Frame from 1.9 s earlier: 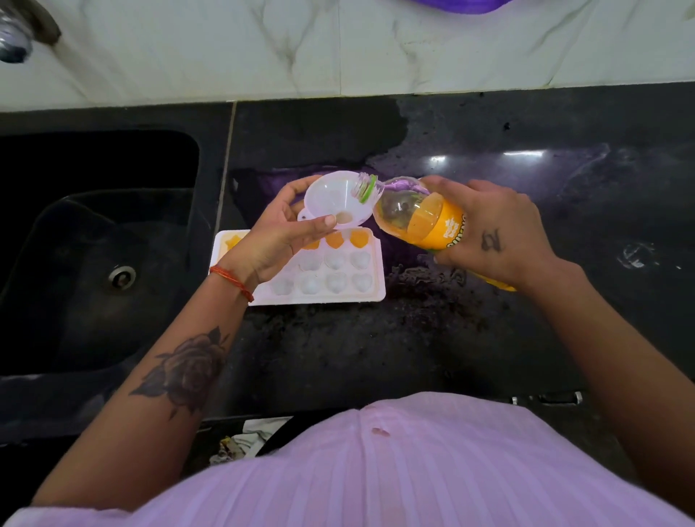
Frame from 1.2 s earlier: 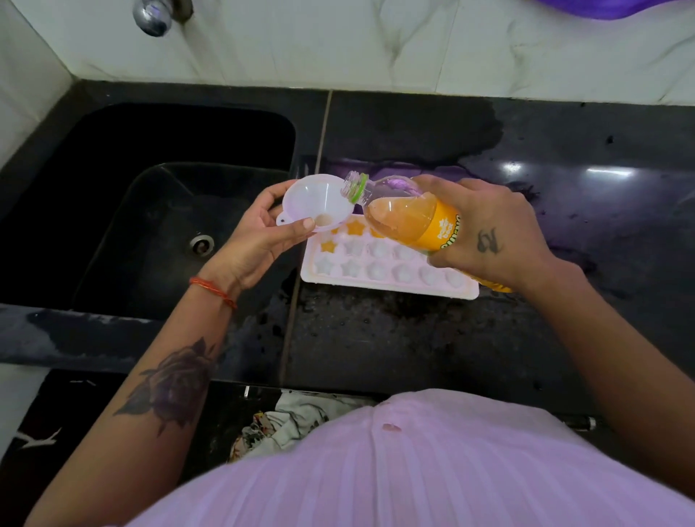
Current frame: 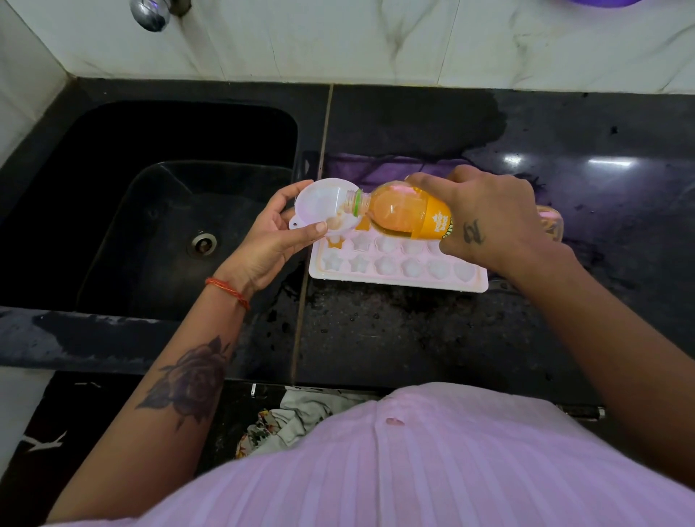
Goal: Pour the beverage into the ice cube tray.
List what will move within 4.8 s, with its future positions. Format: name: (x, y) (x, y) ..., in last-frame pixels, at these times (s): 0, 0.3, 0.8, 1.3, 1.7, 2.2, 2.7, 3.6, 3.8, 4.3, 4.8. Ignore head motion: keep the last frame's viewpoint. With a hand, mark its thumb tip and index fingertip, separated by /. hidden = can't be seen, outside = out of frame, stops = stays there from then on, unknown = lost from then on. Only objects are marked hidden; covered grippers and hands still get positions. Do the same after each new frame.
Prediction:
white plastic funnel: (328, 206) (327, 206) (348, 204) (359, 209) (360, 210) (359, 207) (376, 202) (385, 208) (386, 205) (406, 206) (419, 212)
plastic bottle with orange label: (434, 214) (432, 214) (454, 219) (468, 224) (467, 222) (464, 222) (484, 228) (496, 229) (496, 229) (517, 238) (530, 241)
left hand: (326, 234)/(317, 190) (326, 232)/(317, 189) (344, 231)/(336, 185) (354, 235)/(348, 190) (355, 234)/(349, 189) (355, 231)/(349, 186) (370, 225)/(364, 183) (383, 231)/(376, 186) (382, 230)/(376, 186) (402, 232)/(396, 188) (412, 236)/(408, 191)
right hand: (435, 226)/(412, 166) (430, 236)/(411, 167) (447, 251)/(440, 174) (469, 246)/(452, 176) (470, 239)/(450, 172) (460, 252)/(451, 175) (477, 261)/(474, 182) (483, 250)/(480, 178) (480, 260)/(482, 183) (502, 260)/(508, 189) (526, 255)/(518, 186)

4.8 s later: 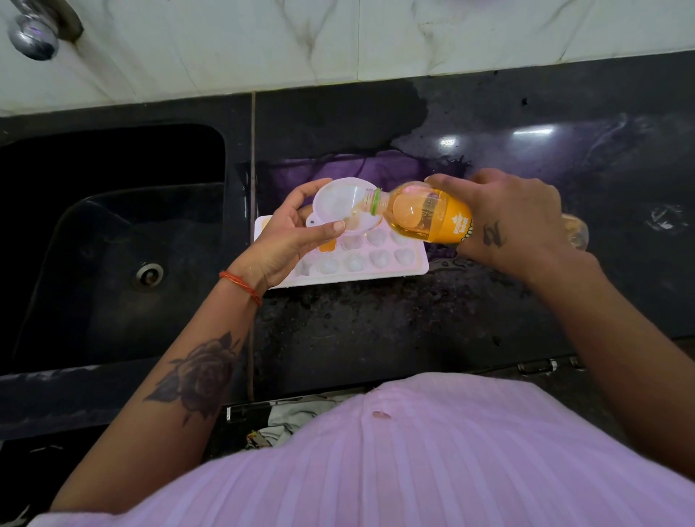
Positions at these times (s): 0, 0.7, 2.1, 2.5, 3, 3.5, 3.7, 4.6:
white plastic funnel: (346, 206) (357, 200) (378, 206) (388, 196) (406, 200) (403, 202) (402, 202) (363, 203)
plastic bottle with orange label: (452, 217) (459, 220) (483, 224) (495, 224) (516, 227) (513, 227) (512, 227) (472, 226)
left hand: (342, 232)/(335, 188) (351, 226)/(345, 182) (374, 230)/(366, 187) (384, 222)/(377, 179) (402, 224)/(394, 180) (397, 224)/(391, 183) (397, 224)/(391, 182) (359, 230)/(351, 185)
right hand: (452, 231)/(431, 167) (450, 253)/(446, 174) (475, 238)/(466, 175) (481, 258)/(482, 176) (501, 244)/(500, 179) (500, 243)/(496, 180) (503, 243)/(496, 177) (457, 259)/(454, 176)

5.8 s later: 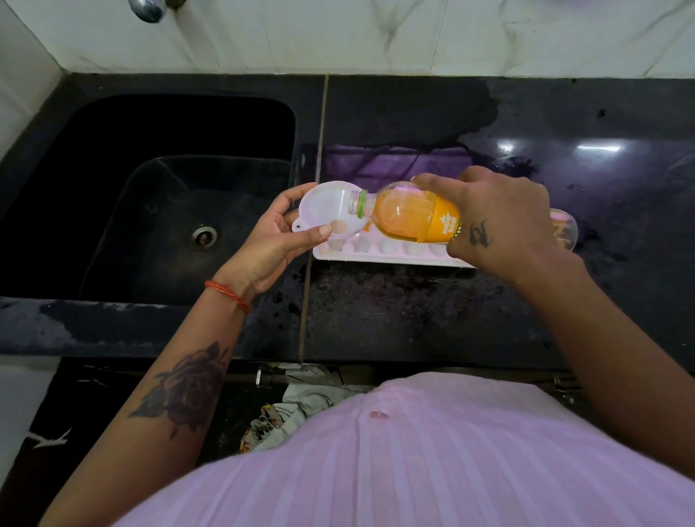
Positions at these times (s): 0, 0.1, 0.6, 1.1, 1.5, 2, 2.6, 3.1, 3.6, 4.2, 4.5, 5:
white plastic funnel: (332, 210) (333, 210) (330, 208) (349, 206) (361, 210) (363, 209) (382, 207) (390, 209) (394, 204) (418, 210) (422, 209) (429, 206)
plastic bottle with orange label: (442, 217) (442, 217) (439, 216) (460, 223) (473, 226) (473, 223) (492, 228) (501, 229) (504, 230) (533, 244) (537, 241) (542, 242)
left hand: (329, 234)/(321, 190) (328, 234)/(321, 189) (326, 233)/(320, 188) (344, 231)/(338, 186) (355, 234)/(350, 189) (357, 231)/(352, 187) (374, 231)/(372, 188) (381, 234)/(381, 190) (385, 230)/(384, 186) (408, 234)/(407, 191) (413, 234)/(413, 191) (418, 230)/(419, 187)
right hand: (443, 231)/(417, 166) (444, 229)/(418, 165) (436, 235)/(417, 165) (453, 246)/(440, 172) (472, 242)/(451, 174) (473, 240)/(453, 172) (475, 250)/(471, 177) (493, 240)/(481, 175) (488, 253)/(487, 178) (521, 256)/(517, 190) (529, 247)/(522, 184) (524, 263)/(529, 189)

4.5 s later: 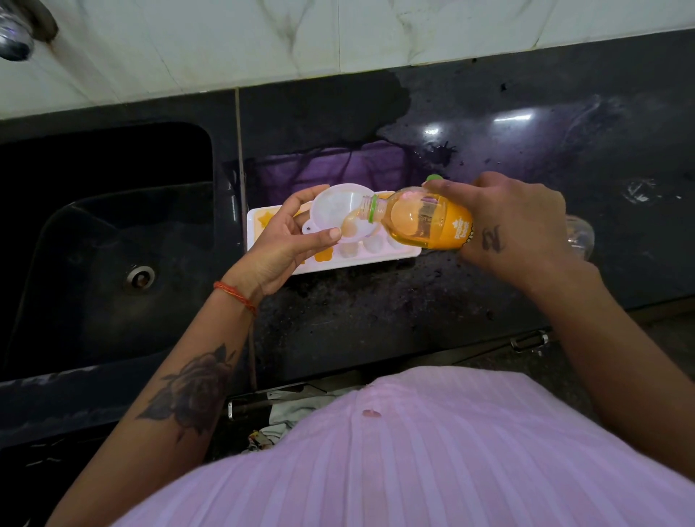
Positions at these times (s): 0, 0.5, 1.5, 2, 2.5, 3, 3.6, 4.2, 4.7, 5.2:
white plastic funnel: (344, 212) (350, 207) (374, 207) (381, 200) (407, 203) (407, 203) (409, 200) (405, 176) (369, 117) (297, 104)
plastic bottle with orange label: (454, 223) (458, 223) (482, 220) (485, 220) (511, 222) (512, 220) (512, 218) (493, 199) (462, 100) (388, 93)
left hand: (338, 238)/(333, 195) (342, 234)/(338, 190) (364, 234)/(359, 190) (369, 226)/(366, 183) (394, 231)/(391, 188) (394, 232)/(391, 188) (395, 227)/(391, 184) (387, 207)/(381, 165) (357, 151)/(341, 115) (312, 135)/(279, 96)
right hand: (449, 230)/(429, 171) (447, 246)/(436, 175) (477, 230)/(459, 170) (470, 239)/(466, 171) (496, 237)/(491, 171) (502, 233)/(492, 169) (501, 232)/(493, 167) (474, 235)/(482, 145) (432, 141)/(455, 53) (362, 118)/(396, 56)

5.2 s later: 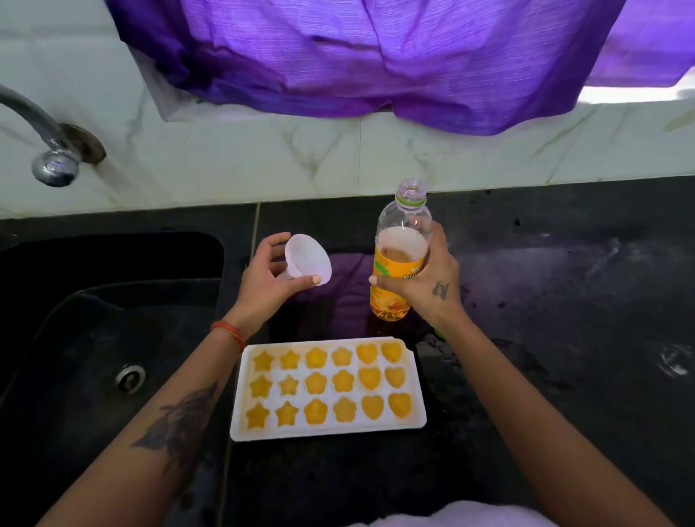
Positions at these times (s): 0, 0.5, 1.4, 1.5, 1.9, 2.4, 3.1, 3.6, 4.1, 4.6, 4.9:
white plastic funnel: (306, 260) (324, 276) (304, 290) stops
green bottle cap: hidden hidden (448, 231) (434, 196) (407, 204) (407, 202) (408, 201) (412, 222) (409, 202) (402, 200) (407, 205)
left hand: (320, 280)/(292, 237) (312, 296)/(326, 259) (398, 288)/(372, 206) (412, 281)/(384, 204) (413, 269)/(391, 210) (411, 269)/(386, 209) (410, 270)/(388, 210) (413, 272)/(393, 209) (411, 271)/(389, 209) (408, 269)/(386, 208) (407, 282)/(382, 205)
right hand: (371, 276)/(409, 221) (365, 289)/(413, 223) (444, 241)/(443, 210) (429, 209)/(423, 177) (412, 204)/(390, 189) (383, 205)/(432, 203) (385, 209)/(419, 191) (379, 202)/(417, 190) (387, 205)/(415, 186) (386, 204)/(405, 185) (411, 251)/(435, 213)

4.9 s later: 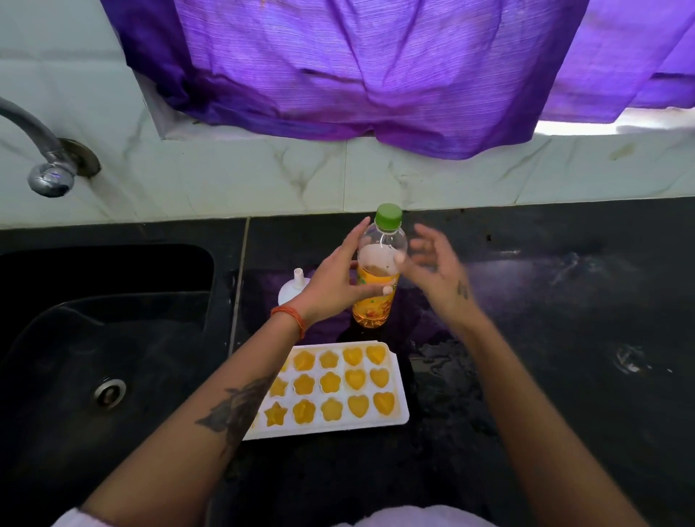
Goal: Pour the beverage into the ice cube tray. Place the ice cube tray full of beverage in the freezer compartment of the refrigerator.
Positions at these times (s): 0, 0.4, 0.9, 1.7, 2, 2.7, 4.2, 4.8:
white plastic funnel: (294, 290) (294, 290) (302, 281) (293, 214) (292, 218) (273, 257) hidden hidden
plastic bottle with orange label: (379, 274) (376, 267) (353, 187) (349, 186) (349, 186) (349, 186) hidden hidden
green bottle cap: (389, 215) (383, 204) (355, 131) (350, 131) (350, 131) (350, 131) hidden hidden
left hand: (390, 286)/(366, 216) (301, 284)/(290, 250) (303, 296)/(300, 276) (289, 203)/(287, 205) (290, 219)/(279, 200) (149, 454)/(57, 437) unknown
right hand: (393, 256)/(413, 224) (354, 294)/(384, 264) (335, 212)/(361, 193) (364, 246)/(385, 224) (369, 260)/(386, 238) (205, 400)/(204, 349) unknown

